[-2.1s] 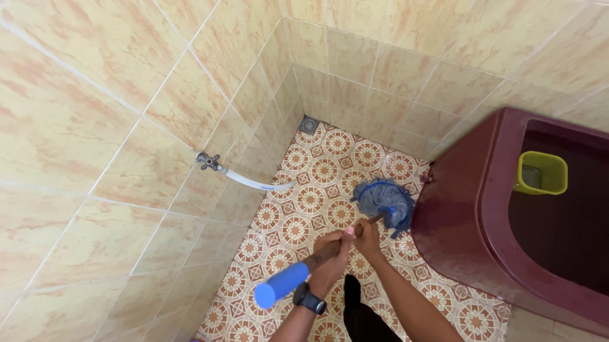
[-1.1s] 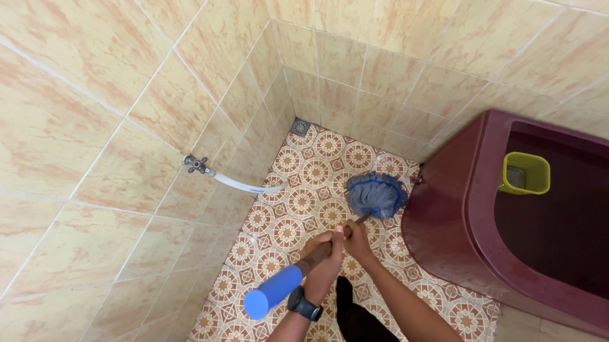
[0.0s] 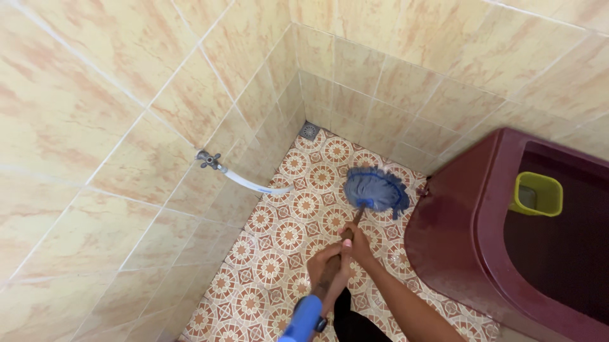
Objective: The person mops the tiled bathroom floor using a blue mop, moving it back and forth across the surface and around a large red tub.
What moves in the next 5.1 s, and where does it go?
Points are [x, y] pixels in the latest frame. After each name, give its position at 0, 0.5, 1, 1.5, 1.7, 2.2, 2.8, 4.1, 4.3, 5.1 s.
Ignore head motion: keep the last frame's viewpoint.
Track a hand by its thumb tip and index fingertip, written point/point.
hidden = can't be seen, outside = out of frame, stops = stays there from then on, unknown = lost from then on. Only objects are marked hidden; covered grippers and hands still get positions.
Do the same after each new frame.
blue string mop with wooden handle: [357, 218] [349, 214] [341, 211] [323, 222] [323, 216] [327, 212] [308, 220] [304, 232] [303, 225] [283, 244]
left hand: [348, 244]/[351, 246] [339, 243]/[340, 248] [337, 244]/[336, 251] [309, 244]/[309, 251] [311, 243]/[310, 250] [328, 250]/[329, 256] [287, 246]/[293, 256] [295, 269]/[301, 275] [302, 266]/[308, 270] [269, 285]/[275, 296]
right hand: [339, 237]/[343, 228] [329, 237]/[334, 229] [332, 229]/[331, 222] [309, 239]/[311, 229] [310, 235]/[314, 224] [324, 215]/[322, 222] [294, 241]/[296, 234] [294, 255]/[298, 251] [298, 246]/[301, 243] [281, 269]/[280, 263]

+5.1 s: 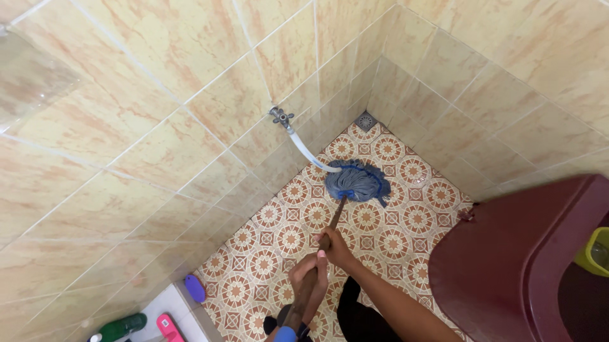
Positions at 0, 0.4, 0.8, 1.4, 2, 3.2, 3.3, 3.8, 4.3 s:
blue string mop with wooden handle: [335, 220] [332, 213] [316, 224] [300, 230] [283, 251] [290, 255] [283, 264] [257, 293] [257, 285]
left hand: [322, 253]/[324, 265] [328, 251]/[332, 258] [302, 260]/[307, 269] [285, 267]/[290, 274] [270, 310]/[275, 310] [293, 306]/[288, 322] [283, 312]/[281, 331] outside outside
right hand: [319, 244]/[320, 238] [317, 238]/[321, 231] [304, 251]/[307, 241] [285, 253]/[289, 246] [274, 271]/[273, 263] [289, 260]/[290, 262] [276, 277]/[282, 279] [249, 312]/[254, 302] [256, 284]/[258, 276]

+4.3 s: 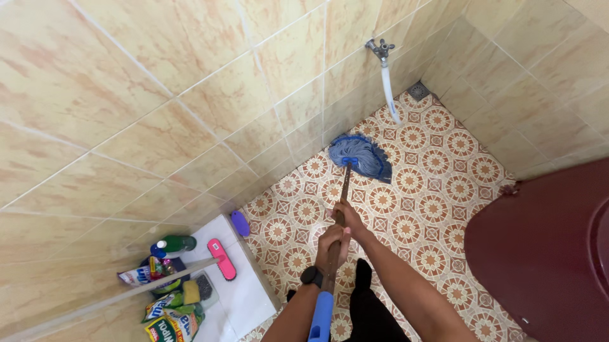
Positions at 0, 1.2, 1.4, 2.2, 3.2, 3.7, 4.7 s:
blue string mop with wooden handle: [344, 195] [307, 214] [298, 227] [288, 220] [242, 244] [287, 216] [314, 216]
left hand: [347, 232]/[345, 244] [305, 251]/[306, 265] [284, 271]/[284, 284] [274, 251]/[275, 264] [193, 289]/[198, 303] [259, 248]/[260, 259] [296, 245]/[297, 253]
right hand: [333, 201]/[331, 198] [295, 238]/[295, 230] [283, 254]/[285, 242] [276, 241]/[280, 232] [216, 267]/[222, 263] [275, 240]/[272, 233] [293, 238]/[296, 228]

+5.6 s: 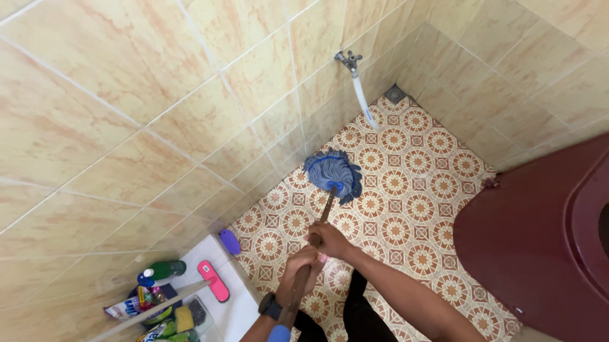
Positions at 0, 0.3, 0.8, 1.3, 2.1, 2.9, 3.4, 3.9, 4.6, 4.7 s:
blue string mop with wooden handle: [324, 215] [337, 205] [352, 183] [356, 197] [356, 170] [364, 167] [386, 152] [402, 137] [427, 137] [429, 135]
left hand: [325, 256]/[318, 271] [340, 239]/[333, 254] [353, 207]/[345, 223] [352, 226]/[348, 241] [352, 196]/[348, 201] [360, 195]/[351, 204] [393, 176]/[381, 187] [405, 152]/[399, 162] [442, 163]/[425, 171] [445, 160]/[428, 168]
right hand: [307, 243]/[314, 242] [322, 232]/[323, 229] [333, 210]/[336, 207] [332, 225]/[334, 221] [336, 192]/[337, 192] [343, 188]/[345, 190] [363, 179]/[365, 179] [379, 162]/[380, 161] [401, 166]/[402, 165] [404, 166]/[402, 162]

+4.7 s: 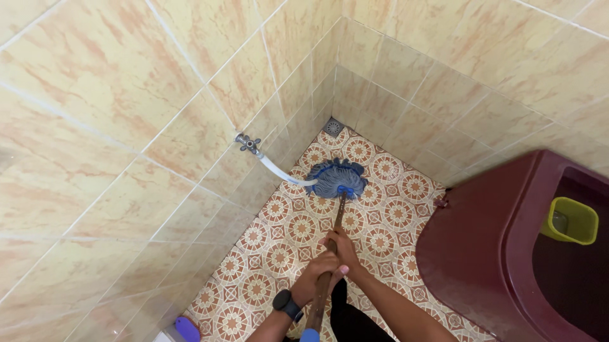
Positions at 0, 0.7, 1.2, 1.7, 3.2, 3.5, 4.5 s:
blue string mop with wooden handle: [339, 219] [347, 183] [332, 200] [323, 196] [269, 248] [271, 239] [235, 286]
left hand: [346, 268]/[332, 277] [350, 219]/[344, 228] [348, 234]/[337, 248] [345, 231]/[341, 239] [261, 291]/[257, 309] [264, 283]/[265, 296] [209, 337]/outside
right hand: [327, 246]/[325, 242] [338, 206]/[338, 204] [326, 223]/[326, 223] [320, 219]/[320, 218] [266, 272]/[264, 262] [268, 261]/[269, 255] [235, 305]/[233, 298]

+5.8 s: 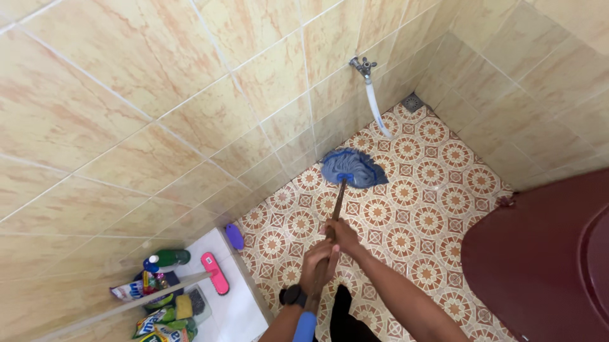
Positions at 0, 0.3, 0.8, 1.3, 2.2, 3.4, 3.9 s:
blue string mop with wooden handle: [336, 212] [333, 209] [290, 243] [290, 237] [266, 245] [234, 264] [252, 287]
left hand: [337, 247]/[338, 261] [332, 243]/[331, 253] [273, 285]/[271, 299] [285, 280]/[284, 293] [251, 283]/[251, 298] [208, 311]/[210, 321] [237, 329]/outside
right hand: [326, 237]/[325, 232] [321, 229]/[324, 225] [278, 272]/[280, 257] [284, 256]/[284, 251] [261, 270]/[264, 262] [228, 288]/[234, 280] [248, 313]/[250, 305]

